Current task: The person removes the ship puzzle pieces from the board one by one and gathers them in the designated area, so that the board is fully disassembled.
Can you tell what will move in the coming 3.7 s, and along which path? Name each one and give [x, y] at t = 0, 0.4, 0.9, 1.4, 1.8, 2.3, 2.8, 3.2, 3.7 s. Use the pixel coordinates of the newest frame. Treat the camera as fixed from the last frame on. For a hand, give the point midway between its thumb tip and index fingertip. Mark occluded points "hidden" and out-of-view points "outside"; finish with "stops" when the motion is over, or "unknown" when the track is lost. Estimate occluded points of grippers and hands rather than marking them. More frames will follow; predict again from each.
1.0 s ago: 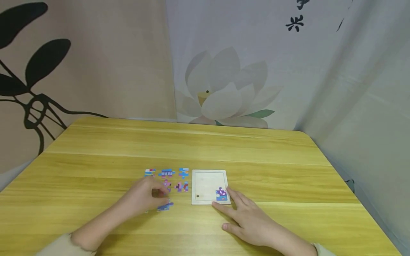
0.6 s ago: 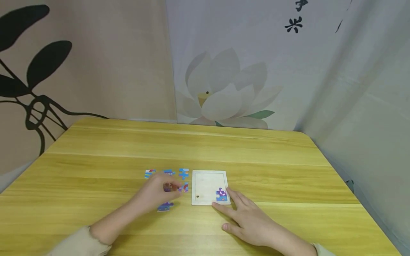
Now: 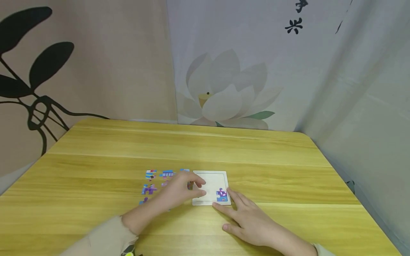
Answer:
purple and blue corner puzzle piece: [222, 196] [222, 196] [222, 196] [222, 195] [222, 194] [217, 189] [197, 194] [184, 199] [184, 203]
left hand: [202, 189] [214, 190] [219, 195] [219, 195] [218, 190] [213, 185] [194, 189] [181, 196] [181, 200]

